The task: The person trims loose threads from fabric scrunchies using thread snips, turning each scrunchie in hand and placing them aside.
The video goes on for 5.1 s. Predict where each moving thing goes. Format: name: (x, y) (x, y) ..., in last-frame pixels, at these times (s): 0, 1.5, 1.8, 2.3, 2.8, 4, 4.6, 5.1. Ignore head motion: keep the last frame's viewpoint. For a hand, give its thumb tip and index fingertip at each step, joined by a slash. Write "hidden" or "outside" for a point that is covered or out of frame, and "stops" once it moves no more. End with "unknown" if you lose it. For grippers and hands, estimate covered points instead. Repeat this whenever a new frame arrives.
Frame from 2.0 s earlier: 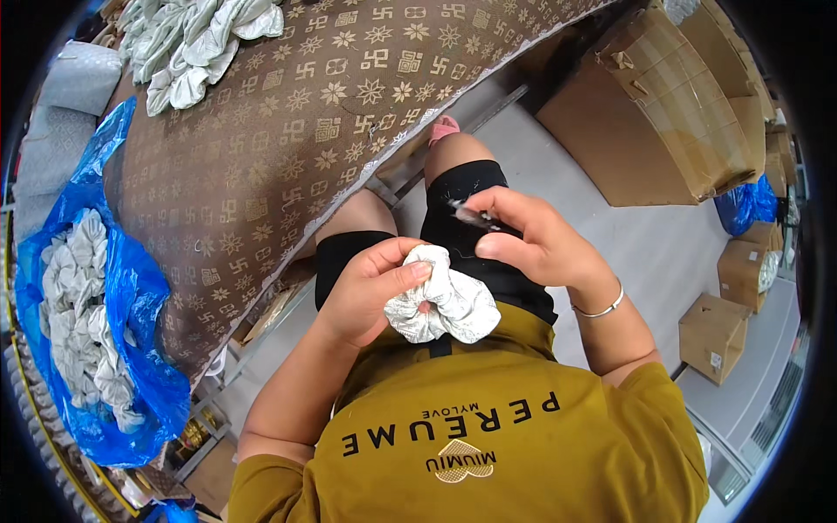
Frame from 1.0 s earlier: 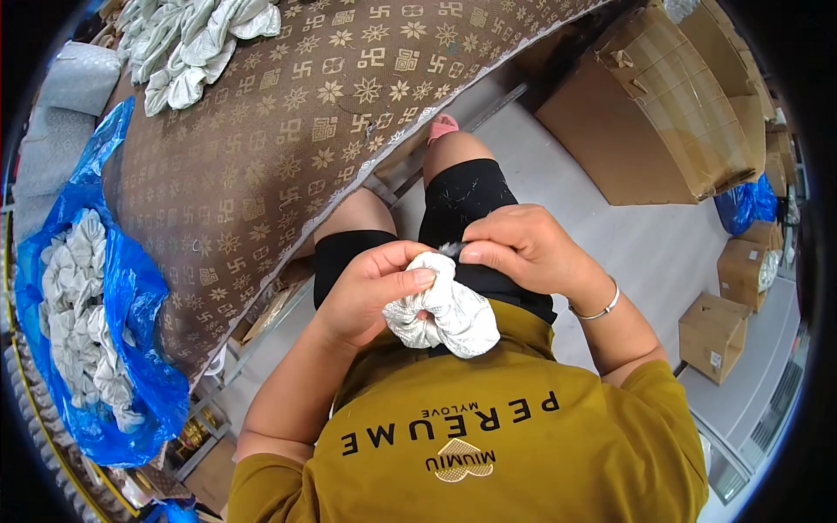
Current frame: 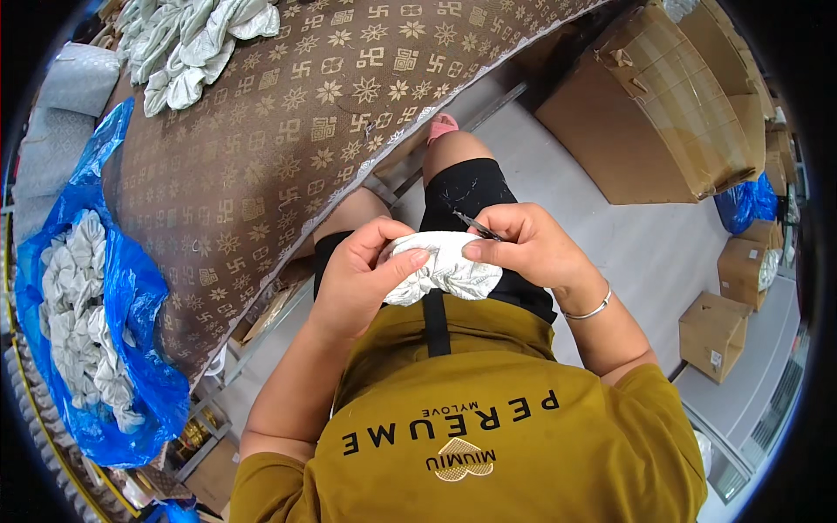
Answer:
black thread snips: (479, 228) (495, 182) (504, 182) (490, 195) (485, 189) (493, 161) (487, 188) (480, 204)
white fabric scrunchie: (442, 267) (428, 260) (59, 248) hidden hidden hidden hidden hidden
white fabric scrunchie: (184, 82) (184, 82) (184, 82) (191, 53) (218, 90) (400, 187) (442, 255) (440, 293)
left hand: (422, 254)/(419, 244) (404, 246)/(410, 228) (56, 317)/(39, 314) (225, 106)/(199, 81) (189, 114)/(188, 111) (345, 190)/(364, 166) (415, 228)/(428, 217) (422, 273)/(428, 243)
right hand: (468, 250)/(469, 254) (488, 205)/(482, 212) (492, 189)/(485, 199) (480, 202)/(474, 211) (473, 200)/(467, 206) (471, 190)/(465, 185) (464, 220)/(459, 201) (461, 227)/(465, 240)

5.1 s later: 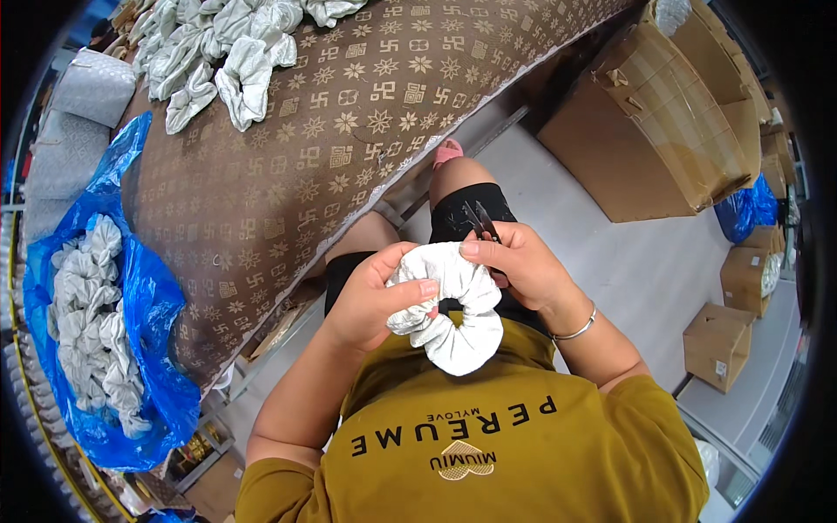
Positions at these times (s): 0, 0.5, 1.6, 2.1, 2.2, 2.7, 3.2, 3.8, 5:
black thread snips: (483, 224) (490, 225) (494, 208) (465, 229) (470, 226) (480, 245) (474, 267) (472, 265) (506, 225)
white fabric scrunchie: (447, 305) (453, 301) (436, 273) (441, 303) (442, 307) (439, 325) (437, 333) (439, 334) (438, 269)
left hand: (431, 287)/(436, 259) (434, 281)/(444, 244) (417, 254)/(411, 222) (434, 280)/(441, 261) (434, 275)/(442, 261) (432, 277)/(448, 274) (429, 285)/(448, 278) (432, 290)/(451, 277) (389, 235)/(408, 224)
right hand: (466, 245)/(470, 256) (460, 248)/(462, 228) (469, 235)/(482, 238) (459, 259)/(452, 250) (458, 260)/(451, 254) (462, 267)/(461, 265) (483, 284)/(470, 265) (482, 281)/(473, 267) (486, 251)/(489, 251)

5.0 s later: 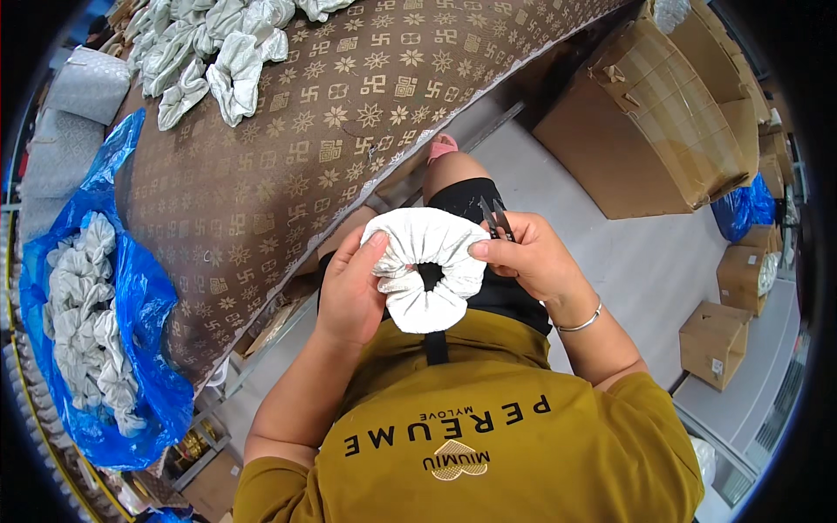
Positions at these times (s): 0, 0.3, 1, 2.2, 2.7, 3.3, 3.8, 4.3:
black thread snips: (497, 222) (499, 221) (482, 224) (471, 216) (475, 250) (462, 250) (480, 214) (485, 233)
white fabric scrunchie: (426, 268) (446, 254) (432, 270) (433, 287) (436, 302) (437, 305) (438, 245) (438, 296)
left hand: (378, 233)/(398, 222) (405, 258)/(386, 217) (413, 259)/(429, 238) (417, 252)/(426, 248) (419, 264)/(433, 259) (420, 267)/(434, 260) (441, 284)/(434, 232) (424, 268)/(419, 247)
right hand: (477, 249)/(480, 249) (475, 249)/(479, 247) (467, 241)/(460, 229) (455, 237)/(454, 242) (484, 267)/(480, 245) (478, 255)/(483, 242) (459, 242)/(458, 244) (469, 261)/(460, 256)

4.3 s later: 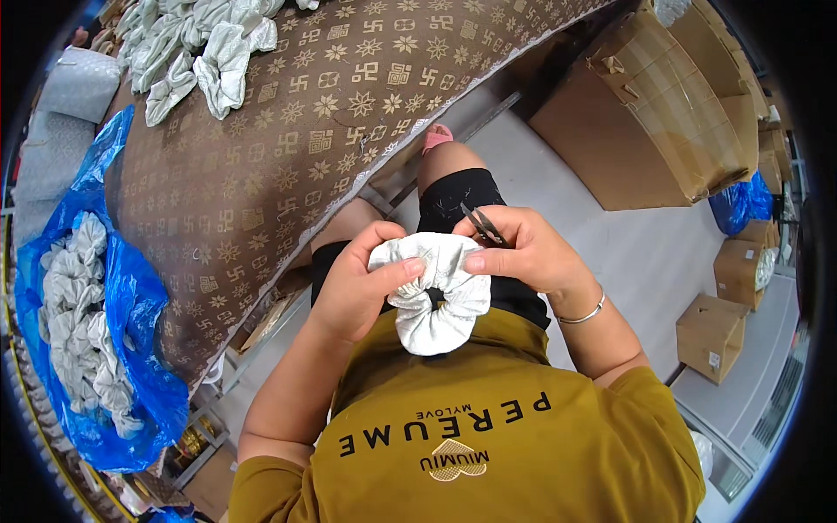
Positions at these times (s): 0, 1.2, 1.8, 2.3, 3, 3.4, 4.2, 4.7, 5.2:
black thread snips: (484, 226) (503, 259) (513, 206) (495, 209) (507, 156) (528, 150) (502, 186) (517, 190) (507, 216)
white fabric scrunchie: (434, 290) (459, 313) (52, 301) (76, 282) stops
white fabric scrunchie: (222, 68) (222, 68) (222, 68) (215, 56) (407, 210) (426, 193) (395, 188) (410, 198) (424, 264)
left hand: (420, 263)/(414, 241) (442, 289)/(442, 267) (45, 371)/(42, 375) (249, 90)/(220, 64) (366, 251)/(366, 182) (386, 223)/(382, 195) (399, 243)/(369, 179) (388, 244)/(373, 183) (421, 246)/(421, 208)
right hand: (467, 255)/(458, 251) (486, 292)/(488, 279) (495, 214)/(494, 223) (476, 221)/(469, 225) (448, 195)/(439, 174) (475, 163)/(474, 153) (456, 195)/(465, 214) (473, 203)/(452, 183) (465, 243)/(444, 225)

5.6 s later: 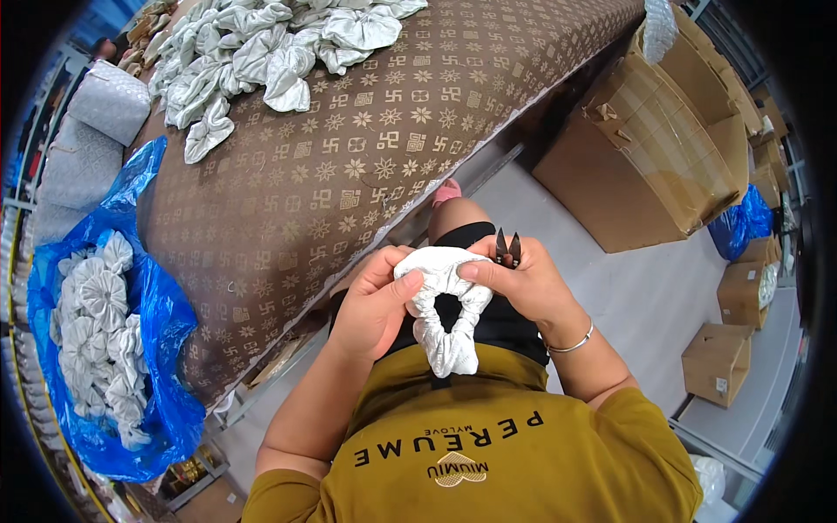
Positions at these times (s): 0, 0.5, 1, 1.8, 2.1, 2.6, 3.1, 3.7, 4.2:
black thread snips: (507, 251) (514, 245) (541, 219) (527, 241) (535, 238) (505, 252) (501, 257) (524, 242) (503, 258)
white fabric scrunchie: (443, 306) (438, 289) (458, 264) (445, 274) (447, 271) (444, 277) (447, 288) (437, 277) (458, 312)
left hand: (415, 272)/(417, 268) (401, 261)/(402, 257) (404, 272)/(400, 232) (408, 268)/(411, 244) (409, 277)/(409, 246) (437, 287)/(429, 267) (428, 270)/(434, 264) (388, 255)/(404, 244) (449, 296)/(444, 262)
right hand: (468, 271)/(462, 268) (479, 275)/(487, 274) (500, 236)/(504, 236) (492, 257)/(490, 259) (496, 252)/(496, 252) (472, 279)/(470, 273) (474, 278)/(468, 277) (492, 248)/(495, 265) (472, 291)/(472, 282)

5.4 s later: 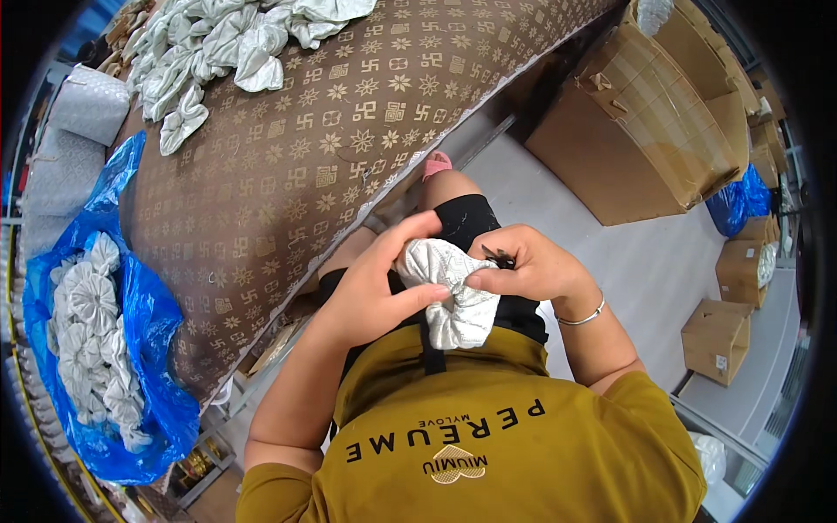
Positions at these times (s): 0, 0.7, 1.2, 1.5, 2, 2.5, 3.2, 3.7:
black thread snips: (498, 258) (475, 249) (470, 253) (503, 234) (460, 208) (424, 155) (432, 130) (427, 134)
white fabric scrunchie: (450, 292) (437, 310) (437, 325) (428, 316) (418, 293) (387, 237) (358, 215) (357, 199)
left hand: (432, 286)/(430, 228) (418, 282)/(426, 260) (428, 293)/(435, 275) (420, 281)/(426, 262) (416, 249)/(419, 228) (384, 189)/(389, 172) (352, 164)/(360, 144) (351, 144)/(367, 132)
right hand: (474, 282)/(477, 281) (449, 266)/(451, 262) (443, 268)/(441, 266) (467, 251)/(469, 252) (426, 239)/(423, 222) (393, 165)/(394, 161) (388, 145)/(391, 144) (416, 147)/(422, 127)

